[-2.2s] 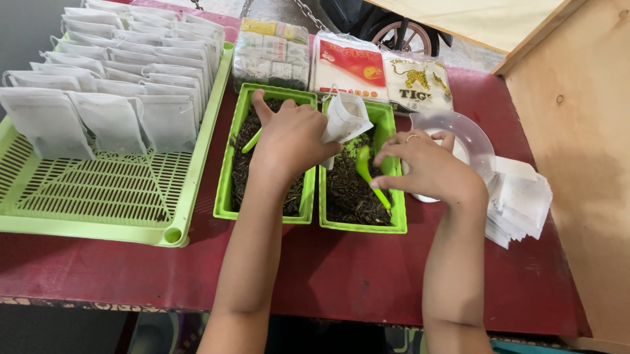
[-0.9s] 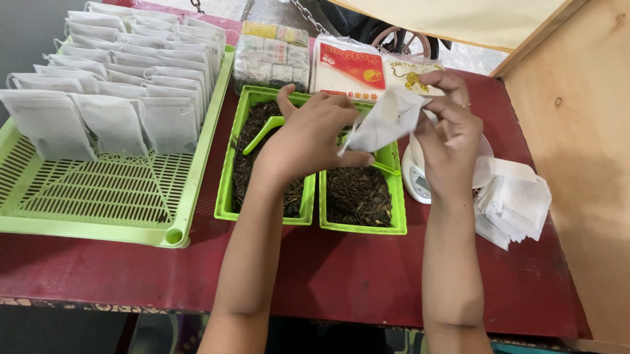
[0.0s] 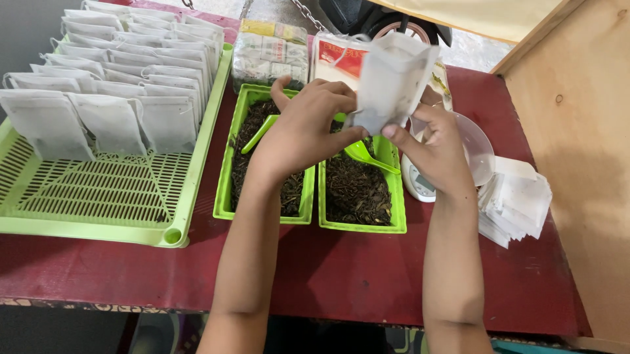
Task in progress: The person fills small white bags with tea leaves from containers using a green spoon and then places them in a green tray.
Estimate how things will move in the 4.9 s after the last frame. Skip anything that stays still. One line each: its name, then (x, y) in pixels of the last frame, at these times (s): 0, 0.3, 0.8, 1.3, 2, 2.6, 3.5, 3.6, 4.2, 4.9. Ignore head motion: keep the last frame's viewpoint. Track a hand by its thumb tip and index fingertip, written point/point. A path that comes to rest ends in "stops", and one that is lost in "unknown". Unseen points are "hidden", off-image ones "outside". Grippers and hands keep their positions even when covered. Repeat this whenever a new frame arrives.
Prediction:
white drawstring tea bag: (393, 85) (390, 84) (402, 105) (401, 117) (396, 113) (398, 105) (396, 106) (401, 102) (407, 95) (401, 114)
left hand: (364, 133)/(352, 132) (373, 132)/(350, 131) (376, 160)/(369, 128) (373, 157)/(363, 137) (375, 159)/(366, 135) (382, 122)/(366, 124) (377, 113)/(361, 119) (381, 124)/(365, 112) (381, 148)/(373, 131) (379, 132)/(373, 123)
right hand: (380, 130)/(381, 119) (378, 127)/(380, 114) (396, 124)/(395, 104) (378, 130)/(390, 93) (395, 107)/(390, 101) (390, 121)/(396, 101) (395, 119)/(405, 105) (395, 117)/(406, 102) (397, 125)/(407, 104) (393, 118)/(396, 100)

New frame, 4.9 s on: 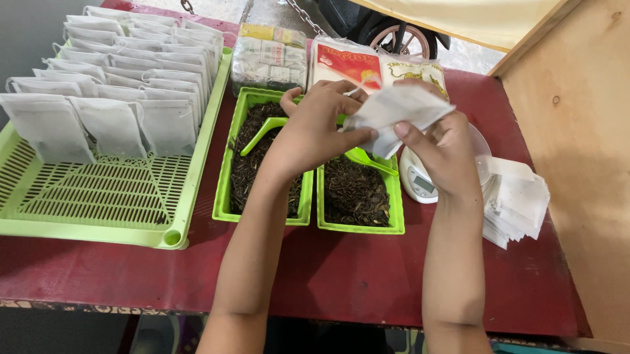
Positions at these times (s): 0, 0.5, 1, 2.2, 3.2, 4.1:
white drawstring tea bag: (397, 116) (383, 132) (369, 138) (373, 133) (370, 112) (370, 114)
left hand: (375, 134)/(370, 125) (382, 130)/(376, 105) (369, 121)/(371, 104) (397, 157)/(379, 102) (359, 151)/(344, 133) (359, 153)/(344, 135)
right hand: (389, 120)/(392, 102) (369, 131)/(385, 123) (387, 123)/(384, 114) (387, 125)/(394, 119) (376, 175)/(382, 168) (380, 124)/(389, 130)

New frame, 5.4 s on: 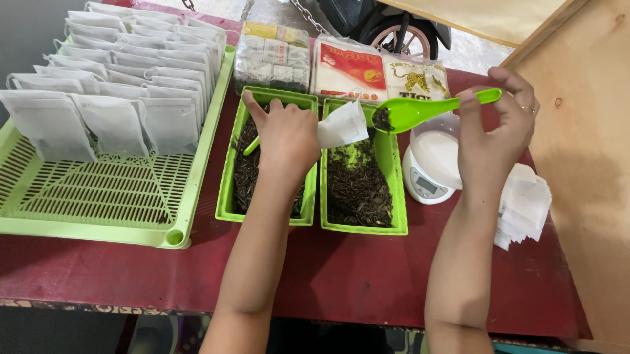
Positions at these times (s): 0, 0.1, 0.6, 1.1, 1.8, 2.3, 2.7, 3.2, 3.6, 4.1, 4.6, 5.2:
white drawstring tea bag: (342, 125) (344, 130) (362, 120) (358, 113) (366, 110) (380, 125) (395, 107) (400, 108) (397, 111) (397, 108) (388, 119) (362, 123)
green plastic spoon: (428, 107) (426, 108) (419, 99) (376, 146) (377, 165) stops
left hand: (297, 132)/(307, 140) (304, 135)/(310, 142) (352, 152)/(330, 148) (345, 148)/(328, 131) (354, 143)/(336, 127) (375, 149)/(368, 123) (375, 126)/(370, 121) (372, 145)/(366, 118) (374, 140)/(359, 125) (373, 143)/(361, 131) (375, 152)/(354, 140) (338, 122)/(338, 121)
right hand: (469, 90)/(461, 97) (467, 90)/(458, 99) (451, 110)/(446, 97) (381, 130)/(386, 128) (369, 146)/(381, 135) (402, 122)/(406, 115) (385, 139)/(386, 124) (381, 136)/(382, 114) (396, 120)/(394, 104) (384, 121)/(386, 103) (379, 139)/(383, 124) (380, 122)/(373, 115)

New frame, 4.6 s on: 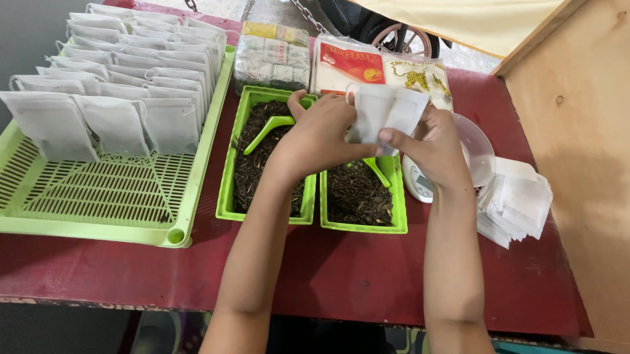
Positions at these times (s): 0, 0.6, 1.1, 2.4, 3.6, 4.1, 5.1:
white drawstring tea bag: (386, 118) (360, 122) (352, 109) (474, 128) (457, 119) (456, 119) (457, 113)
left hand: (373, 151)/(352, 139) (336, 122)/(336, 120) (324, 108)/(325, 107) (444, 115)/(451, 119) (435, 86)/(421, 106) (449, 94)/(433, 99) (435, 106)/(430, 103)
right hand: (376, 138)/(381, 123) (378, 121)/(371, 115) (375, 114)/(380, 114) (499, 129)/(500, 131) (503, 121)/(490, 131) (484, 113)/(481, 117) (476, 114)/(477, 113)

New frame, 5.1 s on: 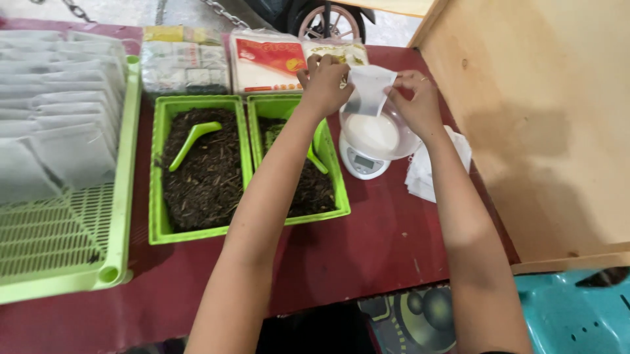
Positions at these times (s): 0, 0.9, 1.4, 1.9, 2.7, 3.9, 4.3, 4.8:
white drawstring tea bag: (369, 90) (102, 120) outside outside stops
white drawstring tea bag: hidden hidden hidden hidden hidden (431, 140) (425, 126) (369, 63)
left hand: (350, 86)/(345, 84) (72, 122)/(65, 119) outside outside (164, 98)/(164, 69) (426, 134)/(422, 126) (420, 127)/(415, 114) (360, 47)/(363, 66)
right hand: (386, 89)/(387, 87) (121, 116)/(131, 115) outside outside (183, 92)/(179, 91) (421, 139)/(422, 126) (428, 126)/(425, 121) (372, 62)/(369, 55)

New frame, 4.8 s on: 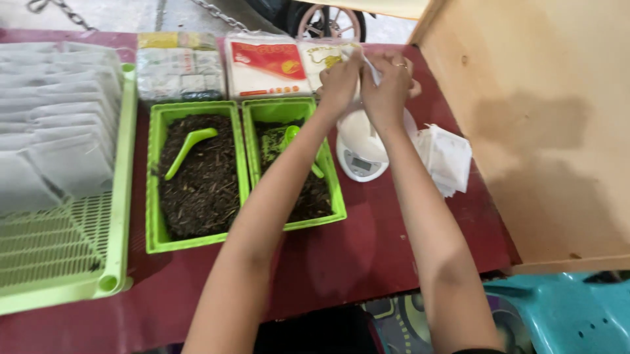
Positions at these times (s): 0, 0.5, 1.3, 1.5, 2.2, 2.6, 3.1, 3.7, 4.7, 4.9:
white drawstring tea bag: (364, 64) (280, 80) (439, 93) (414, 87) (265, 104) (249, 117) (251, 144) (266, 129) (255, 143) (250, 127)
white drawstring tea bag: hidden (292, 146) (444, 153) (436, 161) stops
left hand: (354, 48)/(359, 66) (285, 68)/(294, 74) (430, 101)/(427, 94) (415, 91)/(410, 80) (264, 91)/(251, 81) (223, 116)/(226, 110) (227, 128)/(230, 126) (223, 120)/(202, 110) (230, 126)/(233, 122) (229, 119)/(221, 122)
right hand: (366, 64)/(364, 56) (280, 99)/(276, 73) (430, 128)/(442, 109) (427, 103)/(427, 73) (276, 86)/(278, 81) (259, 99)/(262, 92) (256, 131)/(246, 122) (259, 117)/(272, 118) (265, 119)/(250, 117) (268, 102)/(271, 105)

